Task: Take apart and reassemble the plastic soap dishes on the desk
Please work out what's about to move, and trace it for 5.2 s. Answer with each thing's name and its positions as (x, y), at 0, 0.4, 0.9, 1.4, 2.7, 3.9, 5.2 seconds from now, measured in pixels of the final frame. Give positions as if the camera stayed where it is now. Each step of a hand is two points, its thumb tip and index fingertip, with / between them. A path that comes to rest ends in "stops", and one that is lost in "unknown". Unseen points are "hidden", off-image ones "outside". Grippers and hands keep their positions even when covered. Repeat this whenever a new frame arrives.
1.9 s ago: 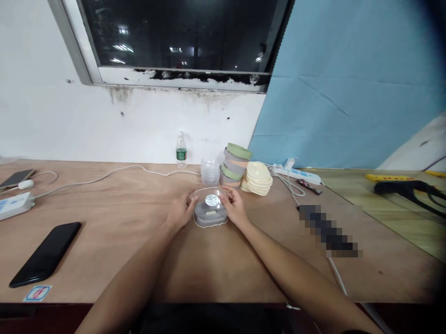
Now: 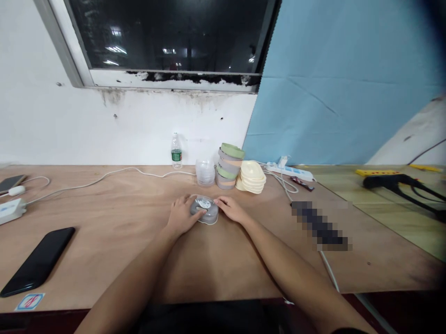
gray soap dish body: (205, 211) (193, 202) (176, 189) (170, 183) stops
clear soap dish lid: (204, 205) (193, 198) (175, 185) (169, 179) stops
cream soap dish tray: (252, 169) (252, 169) (252, 169) (252, 170) (258, 164) (188, 207) (206, 220)
green soap dish body: (232, 151) (232, 151) (232, 151) (232, 151) (232, 151) (232, 151) (209, 196)
left hand: (204, 212)/(197, 198) (198, 207)/(195, 198) (176, 198)/(175, 187) (180, 198)/(171, 182) (196, 213)/(192, 203) (172, 191)/(176, 186) (194, 200)/(189, 186)
right hand: (214, 201)/(215, 208) (210, 210)/(209, 209) (211, 209)/(210, 207) (242, 185)/(240, 183) (255, 181)/(253, 178) (204, 216)/(197, 215) (229, 197)/(224, 195)

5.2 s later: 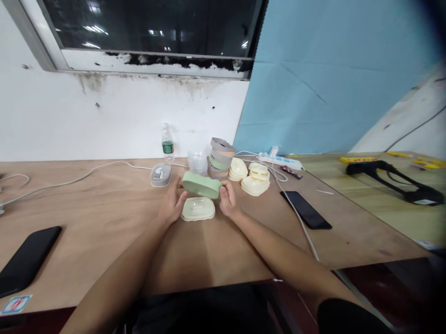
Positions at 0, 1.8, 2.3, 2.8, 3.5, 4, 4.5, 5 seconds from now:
green soap dish body: (201, 186) hidden (195, 204) (196, 205) (196, 205) (196, 204) (199, 199) (191, 187)
clear soap dish lid: (197, 157) (197, 157) (196, 167) (194, 192) (195, 198) (196, 198) (199, 194) (191, 184)
right hand: (221, 186)/(216, 185) (199, 163)/(197, 153) (203, 179)/(207, 177) (208, 185)/(207, 182) (204, 191)/(201, 192) (205, 192)/(202, 192) (209, 185)/(207, 188) (212, 182)/(209, 184)

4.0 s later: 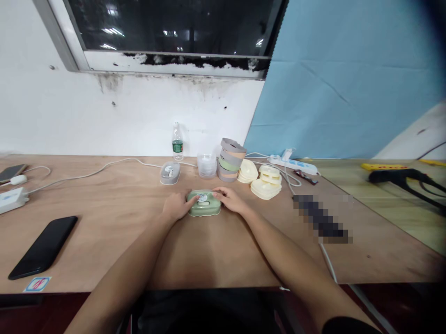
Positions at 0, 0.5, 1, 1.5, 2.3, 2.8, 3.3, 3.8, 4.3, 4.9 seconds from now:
green soap dish body: (204, 204) (207, 200) (200, 188) (169, 166) stops
clear soap dish lid: (204, 199) (207, 195) (200, 184) (169, 163) stops
cream soap dish tray: (248, 170) (248, 170) (248, 170) (248, 170) (249, 169) (249, 168) (248, 170) (205, 180) (204, 207) (203, 205)
gray soap dish body: (233, 147) (233, 147) (233, 147) (233, 147) (233, 147) (233, 147) (233, 147) (233, 147) (233, 147) (232, 134)
left hand: (198, 196)/(192, 190) (202, 216)/(201, 189) (194, 203)/(193, 181) (174, 172)/(157, 161) (195, 199)/(187, 183) (201, 208)/(197, 197) (201, 209)/(197, 197) (190, 191)/(185, 176) (202, 207)/(200, 197) (199, 202)/(194, 187)
right hand: (213, 193)/(211, 193) (218, 186)/(215, 189) (221, 183)/(217, 186) (216, 190)/(215, 186) (245, 179)/(245, 175) (230, 182)/(230, 175) (245, 181)/(244, 177) (213, 197)/(209, 193) (230, 170)/(226, 164) (240, 153)/(237, 151)

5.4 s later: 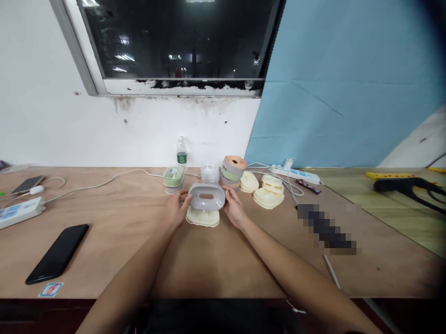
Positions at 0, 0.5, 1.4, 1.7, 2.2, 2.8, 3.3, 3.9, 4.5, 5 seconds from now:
gray soap dish body: (206, 197) (203, 212) (206, 212) (206, 213) (206, 213) (205, 214) (205, 212) (204, 206) (208, 209) (208, 208)
clear soap dish lid: (210, 170) (210, 170) (207, 167) (205, 198) (205, 201) (204, 206) (204, 206) (206, 200) stops
left hand: (191, 195)/(188, 191) (192, 203)/(190, 206) (197, 203)/(195, 197) (195, 199)/(190, 187) (196, 201)/(193, 193) (196, 205)/(196, 208) (197, 206)/(195, 209) (201, 220)/(197, 192) (205, 222)/(197, 195) (205, 221)/(197, 196)
right hand: (225, 190)/(220, 188) (215, 207)/(212, 204) (210, 172)/(211, 170) (219, 199)/(219, 196) (217, 197)/(223, 209) (214, 202)/(224, 213) (215, 202)/(224, 211) (216, 200)/(225, 209) (216, 199)/(226, 204) (214, 205)/(213, 195)

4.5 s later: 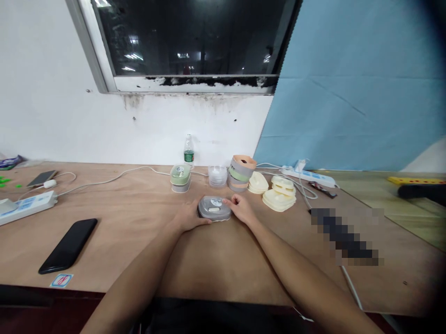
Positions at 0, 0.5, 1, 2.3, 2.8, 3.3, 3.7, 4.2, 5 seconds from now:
gray soap dish body: (215, 209) (215, 208) (215, 207) (179, 160) (180, 167) stops
clear soap dish lid: (215, 203) (215, 202) (215, 202) (178, 156) (179, 163) stops
cream soap dish tray: hidden hidden (283, 182) (283, 182) (283, 182) (283, 182) (284, 183) (282, 182) (288, 160)
left hand: (211, 222)/(203, 195) (212, 221)/(204, 196) (211, 220)/(203, 196) (182, 166)/(169, 155) (186, 171)/(165, 162) (209, 213)/(209, 203) (208, 215)/(209, 211) stops
right hand: (224, 199)/(234, 205) (221, 205)/(220, 194) (217, 213)/(218, 194) (219, 210)/(220, 191) (220, 210)/(220, 193) (226, 198)/(225, 194) (269, 187)/(274, 181) (272, 188)/(279, 186) (281, 173)/(282, 170)

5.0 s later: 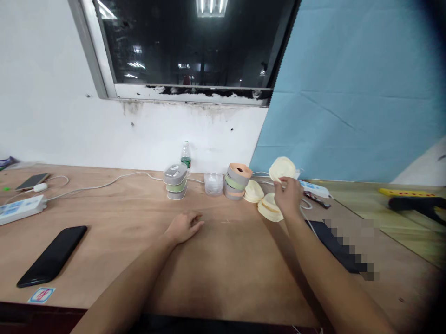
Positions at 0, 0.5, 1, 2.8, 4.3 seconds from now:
cream soap dish tray: (282, 170) (205, 228) (207, 229) hidden hidden
peach soap dish body: (240, 172) (240, 172) (237, 171) (204, 224) (205, 226)
clear soap dish lid: (213, 179) (213, 179) (213, 179) (213, 182) (205, 217)
left hand: (203, 222)/(203, 217) (203, 229)/(202, 213) (207, 241)/(206, 216) (190, 215)/(192, 211) (196, 213)/(194, 214)
right hand: (276, 182)/(277, 179) (222, 224)/(213, 225) (245, 174)/(242, 172) (215, 192)/(216, 184) (216, 213)/(224, 227)

